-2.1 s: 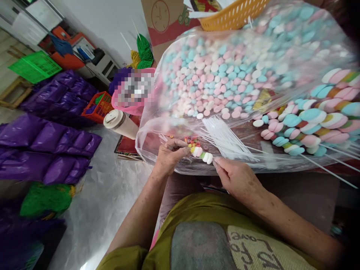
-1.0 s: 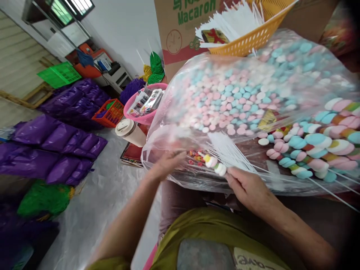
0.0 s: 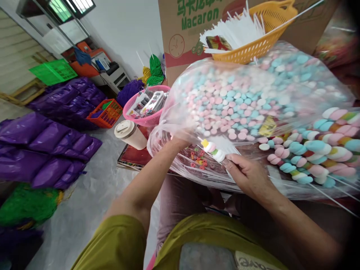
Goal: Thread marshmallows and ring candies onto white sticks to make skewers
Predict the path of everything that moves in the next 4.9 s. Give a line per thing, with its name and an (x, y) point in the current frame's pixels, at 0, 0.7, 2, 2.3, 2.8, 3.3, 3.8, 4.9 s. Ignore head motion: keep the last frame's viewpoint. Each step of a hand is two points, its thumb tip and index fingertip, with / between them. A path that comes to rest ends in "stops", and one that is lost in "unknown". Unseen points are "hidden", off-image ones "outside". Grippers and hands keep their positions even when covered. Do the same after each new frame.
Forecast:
marshmallow skewer with green and yellow rings: (214, 151) (230, 155) (236, 151) (232, 153) (250, 146) (210, 161) (227, 151) (231, 181)
blue marshmallow: hidden (219, 166) (226, 169) (225, 170) (224, 170) (223, 169) (222, 167) (209, 164)
white marshmallow: hidden hidden (225, 165) (225, 171) (208, 158) (203, 168) (216, 163) (213, 164)
left hand: (192, 121)/(192, 121) (222, 160)/(219, 159) (235, 183)/(231, 162) (233, 178)/(231, 167) (216, 160)/(211, 157) (210, 166)/(206, 163) (221, 164)/(219, 160) (213, 170)/(212, 159)
right hand: (227, 161)/(231, 171) (228, 173)/(223, 171) (233, 167)/(235, 170) (233, 168)/(236, 173) (244, 160)/(250, 166) (220, 170)/(220, 171) (226, 170)/(227, 169) (249, 199)/(249, 207)

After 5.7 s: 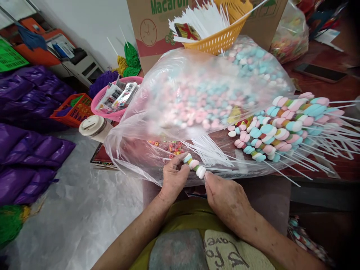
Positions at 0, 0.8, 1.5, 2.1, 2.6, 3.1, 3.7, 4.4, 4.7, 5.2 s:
marshmallow skewer with green and yellow rings: (197, 168) (195, 163) (292, 105) hidden hidden hidden hidden hidden hidden hidden
white skewer stick: hidden hidden hidden hidden hidden (180, 141) (202, 156) (203, 150) (209, 164) (209, 152)
pink marshmallow: hidden hidden hidden hidden hidden (170, 144) (189, 150) (190, 150) (190, 154) (200, 171)
blue marshmallow: hidden hidden hidden hidden hidden (165, 143) (185, 149) (187, 153) (187, 154) (191, 156)
left hand: (188, 164)/(188, 155) (196, 143)/(193, 150) (156, 101)/(147, 91) (154, 130)/(155, 127) (168, 139)/(168, 135) (167, 147)/(166, 140) (186, 152)/(188, 145) (195, 156)/(193, 147) (195, 159)/(189, 148) (201, 173)/(201, 167)
right hand: (210, 182)/(208, 185) (203, 177)/(200, 178) (332, 126)/(324, 131) (210, 151)/(211, 154) (199, 143)/(200, 149) (175, 144)/(174, 146) (187, 151)/(192, 154) (196, 150)/(190, 144) (190, 152)/(193, 157) (203, 138)/(201, 138)

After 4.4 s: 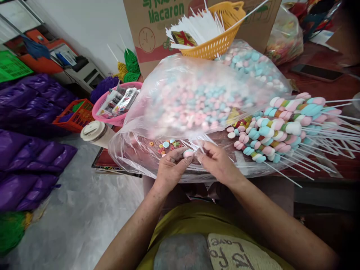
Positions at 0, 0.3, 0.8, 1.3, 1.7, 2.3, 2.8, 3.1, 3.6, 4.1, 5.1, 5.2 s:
white skewer stick: (202, 152) (208, 166) (208, 154) (200, 160) (195, 164) (212, 174) (207, 164) (204, 168) (203, 173) (198, 173) (195, 177) (193, 176)
pink marshmallow: (188, 153) (189, 157) (199, 174) (189, 164) (182, 155) (195, 166) (204, 162) (201, 168) (199, 172) (195, 172) (192, 176) (190, 175)
blue marshmallow: (186, 156) (187, 157) (190, 159) (194, 161) (178, 154) (192, 157) (201, 159) (198, 166) (196, 170) (191, 170) (188, 174) (186, 173)
left hand: (194, 159)/(192, 150) (194, 162)/(188, 151) (200, 175)/(200, 169) (189, 166)/(189, 163) (185, 158)/(181, 152) (194, 170)/(197, 164) (177, 155)/(169, 142) (163, 143)/(163, 143) (159, 153)/(161, 150) (159, 154)/(160, 152) (174, 174)/(177, 169) (177, 175)/(181, 172)
right hand: (195, 153)/(189, 147) (189, 155)/(192, 160) (201, 141)/(199, 141) (206, 163)/(194, 157) (215, 175)/(199, 160) (211, 178)/(201, 167) (209, 166)/(206, 169) (206, 171)/(208, 179) (204, 175)/(204, 182) (200, 174)/(201, 181) (196, 180)/(196, 184) (196, 179)/(195, 182)

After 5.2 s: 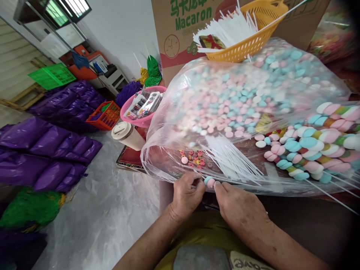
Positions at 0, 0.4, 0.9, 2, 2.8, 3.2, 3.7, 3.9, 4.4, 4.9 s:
white skewer stick: (216, 184) (221, 181) (218, 181) (200, 143) (226, 155) (227, 165) (228, 164) (228, 164) (230, 163) (235, 177)
pink marshmallow: (211, 183) (217, 179) (214, 180) (195, 141) (222, 151) (223, 159) (224, 157) (224, 158) (226, 156) (229, 171)
blue marshmallow: (208, 181) (213, 177) (210, 178) (192, 140) (221, 147) (221, 156) (221, 153) (222, 153) (224, 151) (225, 168)
red ring candy: hidden (208, 174) (204, 174) hidden (219, 144) (219, 152) (219, 148) (220, 149) (223, 148) (221, 163)
orange ring candy: hidden hidden (193, 168) hidden (218, 141) (218, 150) (218, 146) (219, 146) (222, 144) (219, 161)
pink marshmallow: hidden hidden hidden hidden (199, 162) hidden hidden hidden (219, 167) (206, 162)
blue marshmallow: hidden hidden hidden hidden (215, 164) (214, 168) (214, 166) (213, 167) (217, 169) (202, 161)
left hand: (199, 181)/(202, 178) (184, 157)/(183, 157) (192, 168)/(191, 164) (176, 134)/(177, 128) (208, 163)/(207, 158) (213, 160)/(215, 161) (217, 169)/(218, 161) (217, 172)/(215, 162) (222, 178)/(218, 163) (208, 165)/(204, 160)
right hand: (220, 189)/(218, 192) (223, 185)/(223, 192) (221, 185)/(217, 188) (203, 146)/(200, 150) (218, 161)/(219, 164) (217, 168)/(212, 166) (218, 166)/(214, 165) (219, 167)/(214, 164) (223, 169)/(217, 165) (232, 178)/(238, 192)

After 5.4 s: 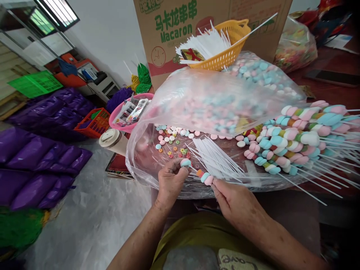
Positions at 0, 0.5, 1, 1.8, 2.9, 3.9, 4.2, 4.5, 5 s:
white skewer stick: (213, 182) (210, 184) (207, 181) (209, 178) (208, 180) (218, 173) (216, 181) (211, 188) (209, 187)
pink marshmallow: (209, 180) (206, 181) (203, 179) (206, 175) (205, 178) (215, 171) (212, 179) (208, 186) (206, 185)
blue marshmallow: (205, 177) (203, 178) (199, 176) (203, 173) (202, 176) (212, 169) (209, 176) (204, 183) (203, 182)
red ring candy: (201, 174) (199, 175) (196, 174) (200, 170) (198, 173) (210, 166) (206, 173) (201, 181) (200, 179)
pink marshmallow: (188, 164) (191, 166) (194, 172) (198, 168) (196, 171) (209, 164) (204, 171) (198, 179) (197, 177)
blue marshmallow: (184, 162) (188, 165) (191, 170) (195, 167) (193, 170) (207, 162) (201, 169) (195, 177) (194, 176)
orange ring candy: hidden hidden hidden hidden (188, 166) (203, 160) (197, 168) (192, 175) (190, 175)
left hand: (187, 167)/(187, 161) (191, 171)/(191, 163) (192, 176)/(196, 168) (174, 149)/(175, 150) (185, 168)/(186, 166) (182, 153)/(185, 152) (185, 157)/(184, 157) (185, 170)/(184, 169) (184, 172)/(184, 169)
right hand: (214, 187)/(214, 195) (214, 191)/(210, 192) (211, 186)/(209, 192) (210, 179)/(215, 189) (211, 185)/(209, 188) (216, 175)/(222, 186) (216, 183)/(218, 193) (213, 191)/(211, 197) (213, 190)/(210, 194)

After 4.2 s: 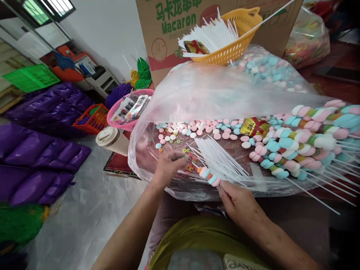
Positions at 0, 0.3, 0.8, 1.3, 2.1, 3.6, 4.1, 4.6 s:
white skewer stick: (219, 184) (214, 191) (212, 190) (222, 178) (222, 180) (220, 179) (220, 179) (225, 181)
pink marshmallow: (216, 182) (211, 189) (209, 188) (218, 175) (218, 177) (216, 176) (217, 177) (221, 177)
blue marshmallow: (213, 179) (207, 186) (205, 186) (215, 173) (215, 174) (213, 174) (214, 174) (218, 174)
red ring candy: (209, 176) (203, 184) (202, 182) (213, 170) (212, 172) (211, 171) (211, 172) (216, 170)
pink marshmallow: (207, 174) (201, 181) (199, 180) (210, 167) (209, 169) (208, 169) (208, 170) (213, 167)
blue marshmallow: (204, 172) (197, 179) (196, 179) (208, 165) (207, 167) (205, 167) (206, 167) (210, 164)
orange ring candy: (200, 170) (194, 178) (192, 177) (206, 164) (205, 165) (203, 165) (203, 165) (209, 161)
green ring candy: hidden (184, 173) (186, 174) (204, 161) (203, 162) (201, 163) (202, 163) (207, 158)
left hand: (188, 159)/(186, 158) (187, 173)/(186, 172) (185, 174)/(185, 171) (180, 163)/(183, 161) (178, 161)/(176, 159) (184, 152)/(184, 155) unknown
right hand: (220, 188)/(222, 198) (216, 196)/(214, 201) (216, 194)/(213, 198) (218, 183)/(223, 194) (218, 183)/(226, 195) (217, 183)/(222, 194) (217, 183)/(224, 195) (218, 181)/(221, 190)

